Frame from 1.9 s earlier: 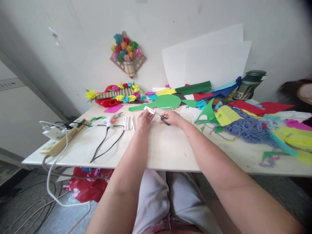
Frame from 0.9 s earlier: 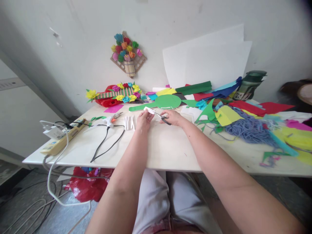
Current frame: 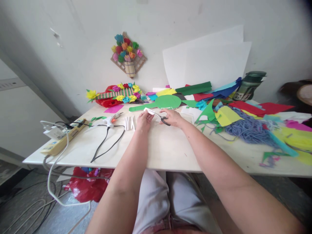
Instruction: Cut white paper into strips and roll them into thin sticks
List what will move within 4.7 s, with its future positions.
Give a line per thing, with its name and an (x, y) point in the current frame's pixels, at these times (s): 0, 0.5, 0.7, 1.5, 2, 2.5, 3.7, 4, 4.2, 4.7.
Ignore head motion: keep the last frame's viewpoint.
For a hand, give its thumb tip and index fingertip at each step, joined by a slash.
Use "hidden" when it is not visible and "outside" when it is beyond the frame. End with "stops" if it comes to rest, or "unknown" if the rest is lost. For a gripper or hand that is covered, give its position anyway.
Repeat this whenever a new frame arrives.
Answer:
folded white paper piece: (150, 111) (151, 111) (153, 112) (153, 112) (151, 111) (153, 111) (156, 113) stops
left hand: (148, 110)/(148, 111) (150, 110)/(149, 113) (152, 110)/(151, 113) (152, 111)/(150, 113) (152, 110)/(149, 112) (154, 111)/(151, 113) (155, 113)/(152, 114) (157, 113)/(153, 114) (156, 113)/(153, 114) (157, 114)/(156, 114)

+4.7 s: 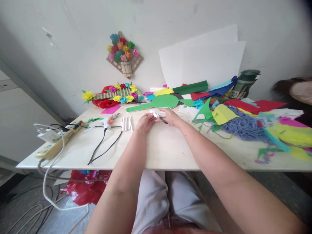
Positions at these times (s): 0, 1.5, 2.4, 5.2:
folded white paper piece: (155, 114) (148, 110) stops
left hand: (155, 114)/(153, 114) (147, 110)/(146, 111) (146, 110)/(145, 110) (143, 109)/(144, 110)

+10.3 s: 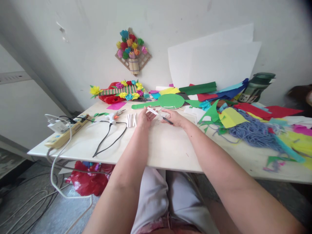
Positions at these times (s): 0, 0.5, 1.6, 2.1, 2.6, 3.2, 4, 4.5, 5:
folded white paper piece: (152, 110) (151, 110) (154, 108) (154, 108) (157, 109) (156, 110) stops
left hand: (146, 106)/(151, 106) (147, 107)/(150, 106) (154, 110)/(151, 107) (156, 111)/(151, 105) (157, 112)/(153, 105) (157, 112)/(151, 107) (155, 111)/(154, 111) (158, 112)/(156, 112) (157, 113)/(156, 112)

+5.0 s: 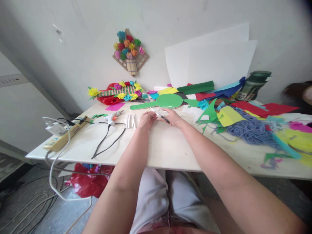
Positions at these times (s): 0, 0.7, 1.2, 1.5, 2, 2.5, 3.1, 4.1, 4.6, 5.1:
black-handled scissors: (163, 117) (164, 118) (164, 117) (162, 117) (174, 109) (171, 116) (175, 118) stops
thin white paper strip: hidden hidden hidden hidden hidden hidden (167, 112) (170, 111) (173, 107) (173, 107)
left hand: (156, 113)/(154, 112) (156, 114)/(154, 113) (158, 114)/(157, 114) (157, 115)/(157, 114) (154, 110)/(153, 111) (156, 109)/(155, 110) (165, 114)/(163, 114) (163, 112)/(161, 117) (157, 110)/(156, 112) (158, 110)/(154, 113)
right hand: (158, 119)/(161, 109) (157, 119)/(160, 111) (158, 119)/(161, 110) (157, 120)/(161, 110) (169, 110)/(172, 108) (173, 119)/(174, 117) (163, 110)/(165, 112) (172, 105)/(171, 108) (172, 113)/(170, 111) (169, 117)/(169, 116)

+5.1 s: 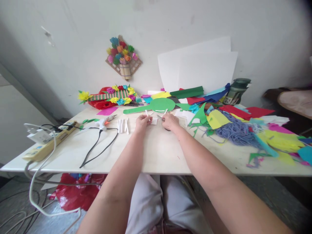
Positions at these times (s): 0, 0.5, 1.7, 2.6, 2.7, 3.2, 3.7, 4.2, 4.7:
folded white paper piece: (147, 114) (147, 114) (148, 114) (153, 115) stops
white paper stick: hidden hidden (175, 116) (159, 117) (159, 116) (158, 117) (159, 116) (159, 117) (167, 112)
left hand: (151, 115)/(148, 117) (151, 114)/(148, 117) (152, 115)/(150, 116) (157, 116)/(155, 119) stops
right hand: (163, 121)/(162, 120) (180, 117)/(181, 114) (177, 121)/(175, 117) (156, 118)/(158, 117) (156, 118)/(158, 117) (156, 120)/(158, 118) (155, 119)/(161, 119) (156, 119)/(160, 120) (168, 116)/(166, 114)

